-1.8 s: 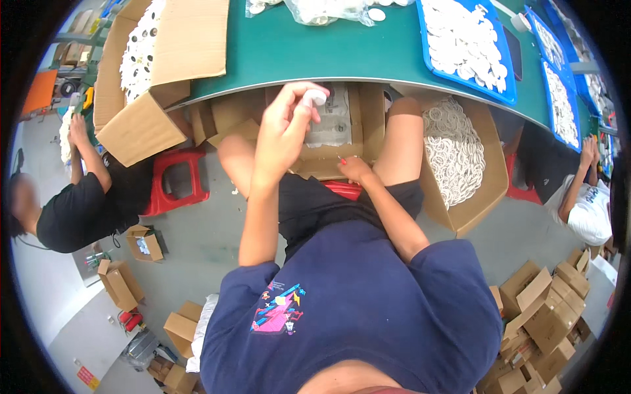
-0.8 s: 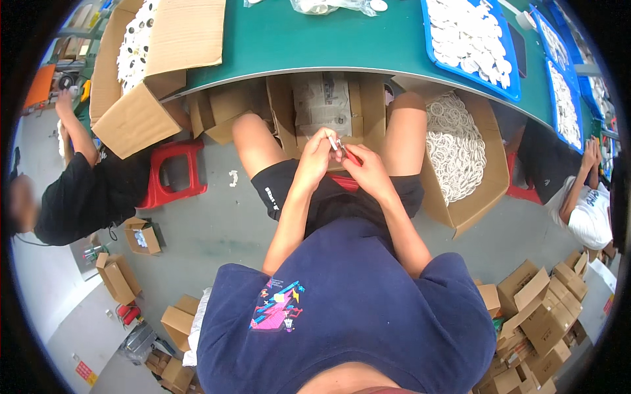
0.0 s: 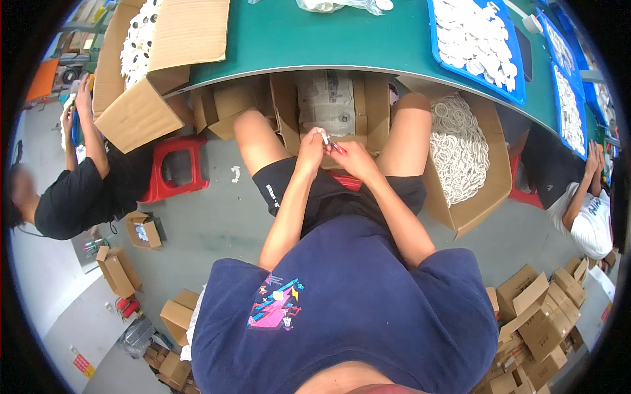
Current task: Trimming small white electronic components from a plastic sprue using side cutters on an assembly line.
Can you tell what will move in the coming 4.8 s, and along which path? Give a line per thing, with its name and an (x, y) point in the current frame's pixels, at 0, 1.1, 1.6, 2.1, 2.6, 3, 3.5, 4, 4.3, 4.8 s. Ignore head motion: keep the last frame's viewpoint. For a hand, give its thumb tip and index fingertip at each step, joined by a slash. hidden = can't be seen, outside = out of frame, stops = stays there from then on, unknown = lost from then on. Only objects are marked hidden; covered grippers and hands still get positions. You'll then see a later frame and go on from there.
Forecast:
red-handled side cutters: (337, 149) (340, 152) (377, 124) (363, 145) (360, 146) (355, 148) (334, 148) (342, 148) (336, 150) (337, 149)
small white disc component: (385, 4) hidden (350, 36) (337, 123) (333, 129) (330, 130) (319, 134) hidden hidden hidden
left hand: (323, 132)/(329, 135) (385, 6)/outside (351, 37)/(360, 37) (335, 113)/(342, 119) (332, 119)/(339, 126) (327, 122)/(334, 128) (319, 133)/(320, 135) (426, 16)/(420, 2) outside outside
right hand: (333, 152)/(334, 151) (346, 144)/(341, 147) (377, 134)/(367, 116) (359, 160)/(355, 130) (361, 162)/(354, 131) (355, 159)/(350, 136) (330, 155)/(331, 159) stops

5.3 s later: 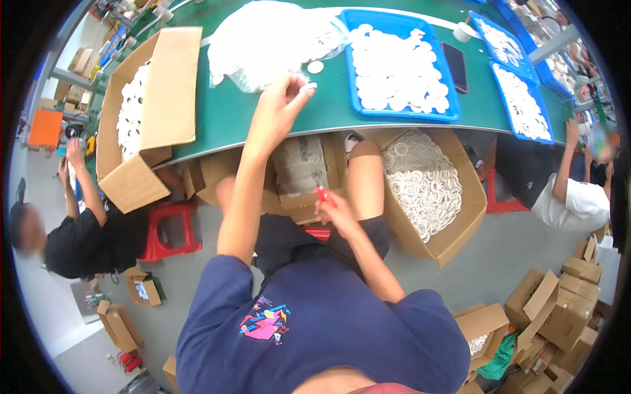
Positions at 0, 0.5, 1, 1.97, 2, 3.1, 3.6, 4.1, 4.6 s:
red-handled side cutters: (323, 196) (318, 191) (315, 196) (307, 205) (303, 208) (307, 198) (329, 186) (318, 192) (317, 193)
small white disc component: (310, 88) (292, 181) (287, 186) (313, 195) (317, 191) hidden hidden hidden hidden
small white disc component: (315, 67) (315, 67) (315, 67) (315, 67) (315, 67) hidden (291, 167) (287, 179) (288, 182)
left hand: (314, 92)/(310, 90) (292, 175)/(295, 178) (286, 180)/(291, 184) (313, 195)/(311, 192) (316, 189)/(315, 185) (318, 70)/(311, 64) (288, 162)/(295, 165) (283, 172)/(289, 179) (286, 176)/(291, 182)
right hand: (320, 204)/(317, 191) (317, 204)/(312, 178) (315, 209)/(310, 182) (301, 208)/(306, 217) (298, 210)/(304, 218) (301, 204)/(303, 206) (319, 193)/(320, 171) (313, 201)/(312, 175) (315, 202)/(312, 177)

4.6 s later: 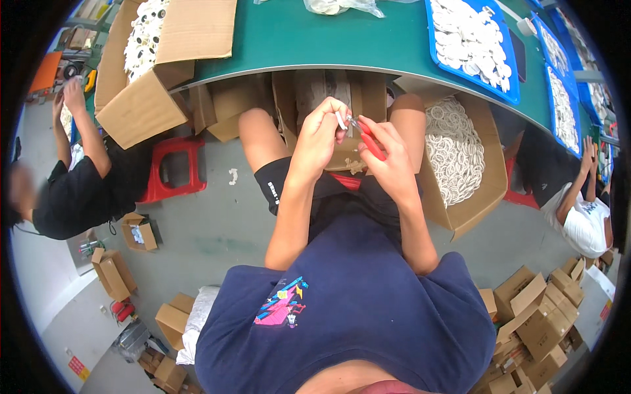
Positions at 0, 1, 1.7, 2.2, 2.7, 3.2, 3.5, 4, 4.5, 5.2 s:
red-handled side cutters: (369, 139) (328, 155) (324, 150) (348, 146) (335, 151) (337, 151) (327, 144) (338, 166) (336, 148) (329, 165)
small white disc component: (341, 120) (441, 66) hidden hidden hidden hidden hidden hidden hidden hidden
small white disc component: hidden hidden hidden (297, 73) (302, 128) (309, 133) (309, 127) (349, 130) (405, 136) hidden
left hand: (339, 114)/(346, 121) (434, 67)/(427, 49) outside (302, 71)/(305, 68) (299, 119)/(307, 123) (306, 126)/(315, 130) (310, 125)/(319, 129) (379, 112)/(373, 109) (388, 75)/(389, 72) (322, 119)/(324, 117)
right hand: (365, 149)/(365, 121) (326, 160)/(333, 168) (322, 156)/(327, 161) (341, 153)/(337, 152) (331, 159)/(333, 133) (334, 158)/(334, 137) (324, 149)/(328, 157) (334, 152)/(334, 164) (331, 146)/(329, 156) (326, 172)/(328, 168)

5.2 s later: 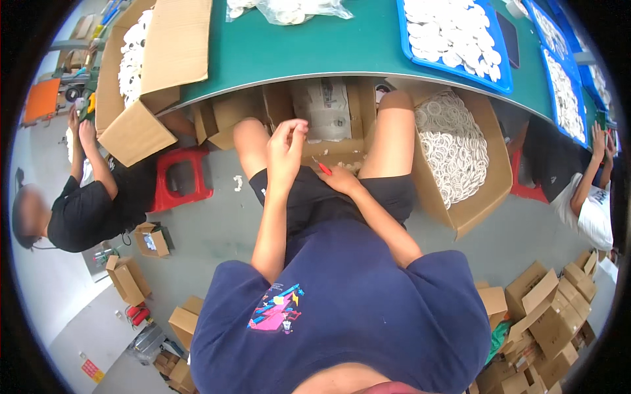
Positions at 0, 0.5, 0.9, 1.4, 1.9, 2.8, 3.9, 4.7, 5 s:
red-handled side cutters: (323, 168) (327, 163) (321, 161) (320, 161) (325, 164) (354, 161) (317, 162) (323, 161) (335, 149)
small white disc component: hidden hidden hidden hidden hidden (328, 148) (299, 146) hidden hidden
left hand: (302, 126)/(305, 124) (375, 8)/outside outside outside (368, 3)/outside (326, 141)/(331, 145) (299, 144)/(301, 144) (387, 3)/outside outside
right hand: (321, 175)/(323, 171) (322, 168)/(328, 169) (318, 169)/(328, 168) (318, 168)/(326, 167) (322, 172)/(332, 168) (352, 169)/(351, 148) (313, 167)/(321, 175) (319, 167)/(324, 173) (327, 152)/(327, 157)

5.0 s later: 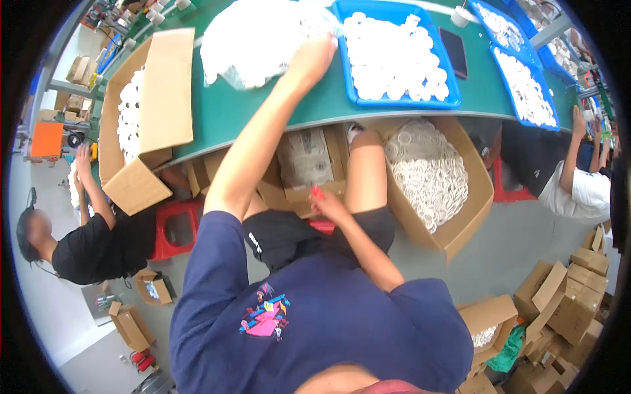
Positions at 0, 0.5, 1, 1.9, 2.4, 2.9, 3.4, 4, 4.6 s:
red-handled side cutters: (317, 193) (331, 179) (320, 193) (307, 201) (313, 206) (307, 207) (307, 205) (309, 204) (309, 194)
small white disc component: hidden (299, 161) (292, 184) (295, 191) (364, 103) hidden hidden hidden hidden
small white disc component: hidden hidden hidden hidden hidden hidden hidden (327, 45) (280, 183)
left hand: (334, 47)/(330, 39) (298, 153)/(302, 158) (290, 177)/(295, 183) (293, 186)/(298, 191) (359, 113)/(354, 100) (317, 46)/(315, 34) (313, 49)/(309, 41) (331, 53)/(330, 44) (277, 178)/(280, 179)
right hand: (310, 197)/(310, 201) (323, 186)/(325, 169) (315, 202)/(314, 182) (301, 204)/(306, 212) (307, 209)/(313, 217) (302, 210)/(309, 218) (302, 211)/(309, 218) (305, 208)/(310, 216) (307, 202)/(303, 178)

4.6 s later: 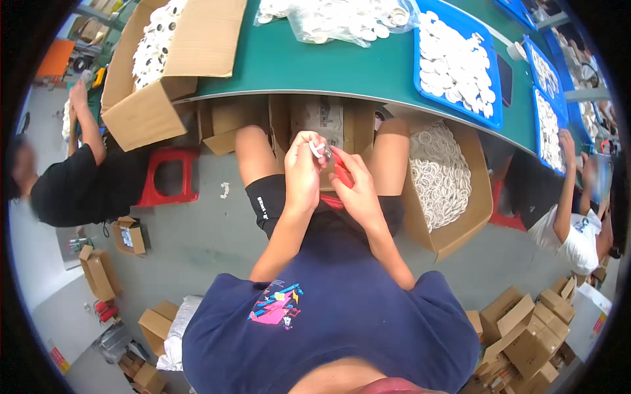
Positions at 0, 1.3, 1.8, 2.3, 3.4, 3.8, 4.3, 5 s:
red-handled side cutters: (339, 167) (330, 175) (319, 179) (322, 183) (343, 162) (341, 163) stops
left hand: (313, 142)/(318, 145) (309, 149)/(313, 151) (414, 57)/(407, 41) (396, 37)/(393, 29) (323, 134)/(328, 138) (323, 139)/(329, 141) (323, 141)/(329, 144) (320, 143)/(325, 146)
right hand: (336, 176)/(337, 150) (324, 171)/(325, 183) (314, 181)/(321, 192) (316, 180)/(317, 191) (342, 170)/(344, 154) (338, 170)/(340, 155) stops

